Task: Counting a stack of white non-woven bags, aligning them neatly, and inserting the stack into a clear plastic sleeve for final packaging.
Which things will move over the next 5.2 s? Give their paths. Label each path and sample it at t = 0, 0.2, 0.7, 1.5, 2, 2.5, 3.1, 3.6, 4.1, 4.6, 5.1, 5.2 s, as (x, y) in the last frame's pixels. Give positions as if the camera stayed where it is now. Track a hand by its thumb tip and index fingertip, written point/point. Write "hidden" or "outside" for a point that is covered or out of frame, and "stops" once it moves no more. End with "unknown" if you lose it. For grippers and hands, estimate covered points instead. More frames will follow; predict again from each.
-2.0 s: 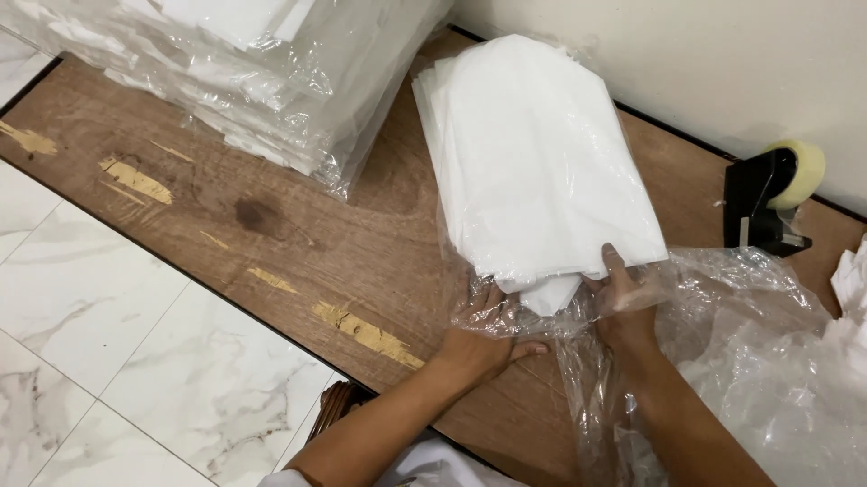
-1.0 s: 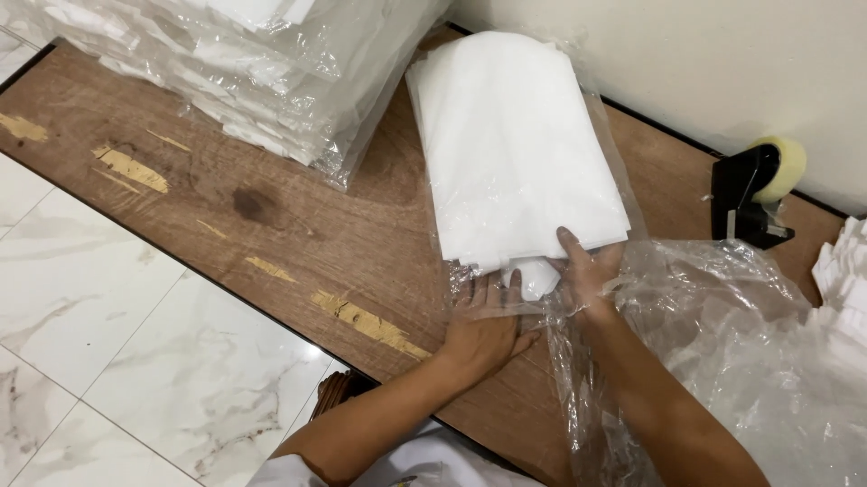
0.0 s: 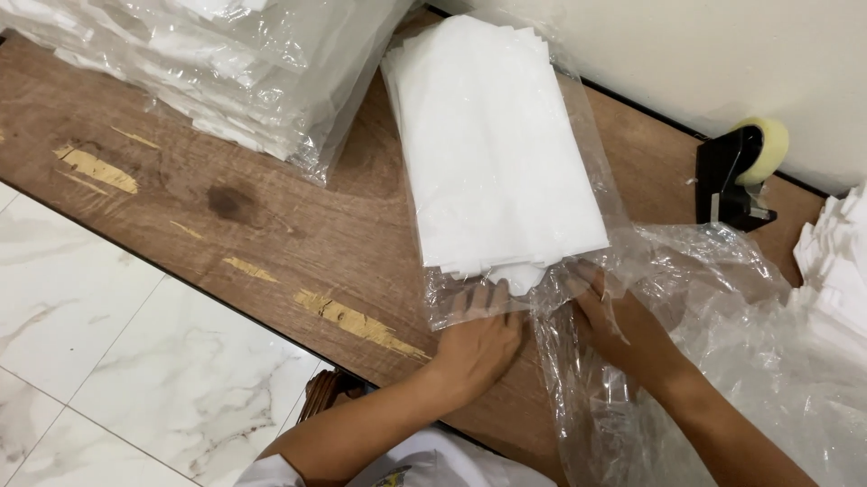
stack of white non-woven bags: (493, 149) (496, 145) (477, 137) (477, 152) (477, 152) (477, 152) (477, 152) (477, 152) (477, 152) (477, 152) (488, 144) (488, 144)
clear plastic sleeve: (500, 170) (501, 167) (481, 157) (482, 164) (483, 168) (485, 167) (493, 168) stops
left hand: (505, 336)/(509, 301) (506, 330)/(505, 291) (465, 315)/(463, 272) (438, 305)/(442, 291) (470, 333)/(464, 273) (469, 311)/(468, 266) (473, 314)/(478, 277) (476, 318)/(478, 289) (481, 316)/(481, 282) (471, 310)/(478, 290) (480, 311)/(484, 293) (479, 309)/(483, 290)
right hand: (573, 307)/(562, 283) (556, 302)/(549, 272) (514, 307)/(504, 263) (563, 304)/(571, 306) (571, 330)/(566, 325) (583, 351)/(571, 328) (513, 340)/(501, 321) (522, 323)/(531, 292) (511, 319)/(510, 282) (528, 317)/(510, 294) (527, 297)/(508, 281) (536, 297)/(510, 277)

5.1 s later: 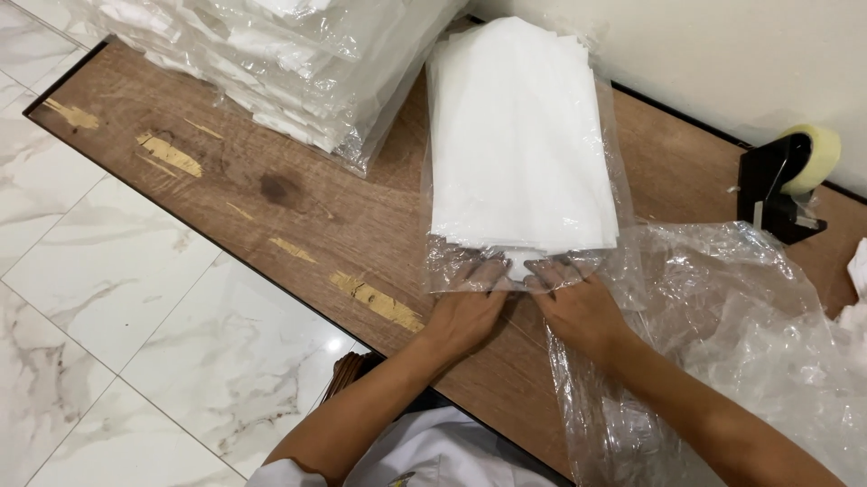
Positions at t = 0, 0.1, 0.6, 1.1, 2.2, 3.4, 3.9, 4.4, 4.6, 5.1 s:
clear plastic sleeve: (528, 158) (528, 159) (530, 155) (529, 161) (522, 158) (518, 140) stops
left hand: (504, 303)/(509, 286) (503, 300)/(509, 283) (483, 303)/(499, 288) (464, 329)/(466, 335) (444, 292)/(442, 269) (440, 220)/(436, 229) (441, 231)/(433, 241) (483, 255)/(489, 231) (489, 228)/(492, 226) (495, 217)/(489, 226)
right hand: (552, 294)/(533, 277) (561, 294)/(536, 273) (573, 275)/(569, 279) (551, 312)/(550, 276) (558, 273)/(548, 261) (582, 286)/(577, 232) (600, 238)/(596, 221) (593, 229)/(590, 218) (593, 228)/(590, 220) (602, 227)/(600, 219)

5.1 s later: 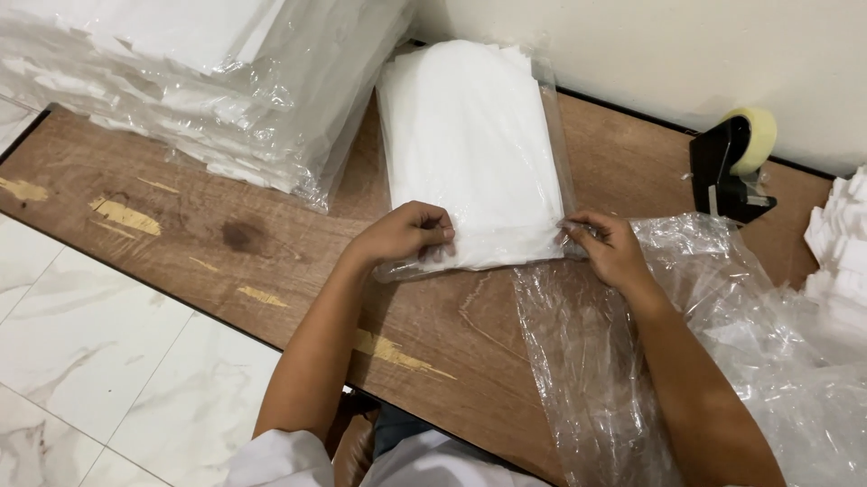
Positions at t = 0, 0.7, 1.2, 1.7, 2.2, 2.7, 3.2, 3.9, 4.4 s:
black tape dispenser with tape roll: (729, 165) (729, 165) (728, 167) (728, 166) (725, 165) (708, 171) (707, 173) (700, 176) (699, 179)
right hand: (566, 231)/(563, 224) (774, 175)/(771, 191) (758, 182)/(751, 192) (763, 176)/(755, 179) (759, 164)/(760, 178) (775, 181)/(776, 187) (776, 191)/(768, 208) (788, 199)/(774, 212) (776, 218)/(775, 232)

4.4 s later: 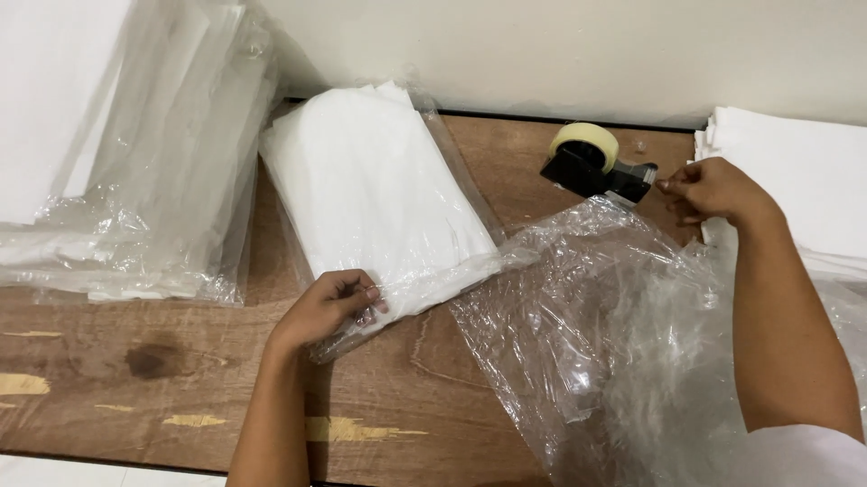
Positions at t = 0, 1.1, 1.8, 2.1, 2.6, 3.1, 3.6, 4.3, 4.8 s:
stack of white non-woven bags: (374, 200) (356, 208) (343, 212) (345, 213) (354, 208) (352, 209) (355, 208) (366, 210) (373, 209)
clear plastic sleeve: (379, 206) (361, 212) (349, 215) (351, 217) (360, 211) (357, 211) (360, 210) (371, 212) (378, 212)
piece of clear tape: (660, 184) (408, 283) (395, 276) (390, 268) (389, 259) (389, 262) (387, 248) hidden hidden
left hand: (378, 293)/(379, 306) (373, 295)/(376, 301) (369, 311)/(370, 315) (369, 308)/(369, 310) (372, 297)/(371, 301) (365, 297)/(366, 305) (369, 294)/(364, 304) (371, 293)/(356, 309) (377, 288)/(360, 308)
right hand: (663, 183)/(666, 195) (415, 292)/(407, 275) (406, 282)/(392, 249) (403, 275)/(388, 254) (401, 264)/(385, 244) (399, 270)/(385, 245) (394, 255)/(389, 238) (563, 201)/(558, 187) (641, 162)/(644, 161)

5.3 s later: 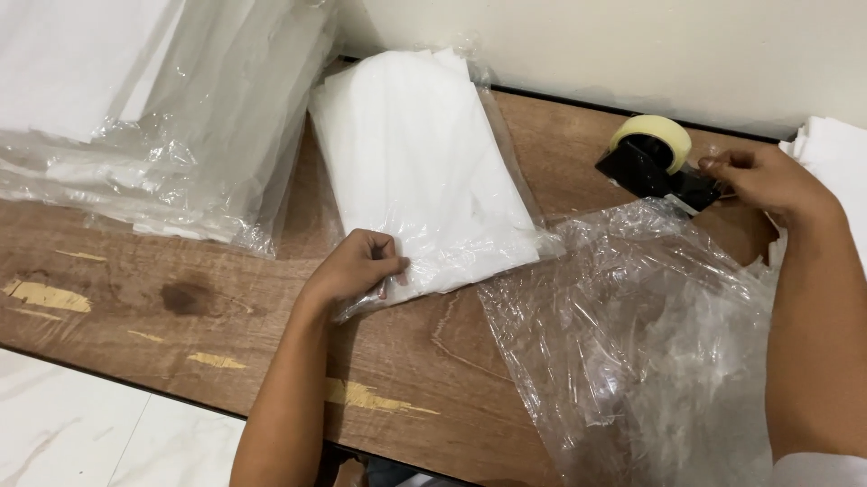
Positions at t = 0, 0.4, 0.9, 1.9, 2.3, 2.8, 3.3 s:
black tape dispenser with tape roll: (652, 162) (659, 160) (663, 163) (667, 196) (669, 202) (636, 220) (636, 220)
piece of clear tape: hidden hidden hidden (745, 177) (752, 182) (663, 184) (538, 238)
left hand: (412, 260)/(392, 277) (411, 261)/(392, 276) (413, 261)/(397, 276) (407, 265)/(389, 280) (405, 266)/(389, 282) (410, 267)/(387, 270) (507, 251)/(506, 218)
right hand: (705, 159)/(701, 167) (713, 157)/(706, 167) (742, 171)/(733, 180) (753, 182)/(749, 182) (766, 185)/(754, 181) (673, 191)/(674, 179) (554, 251)/(552, 234)

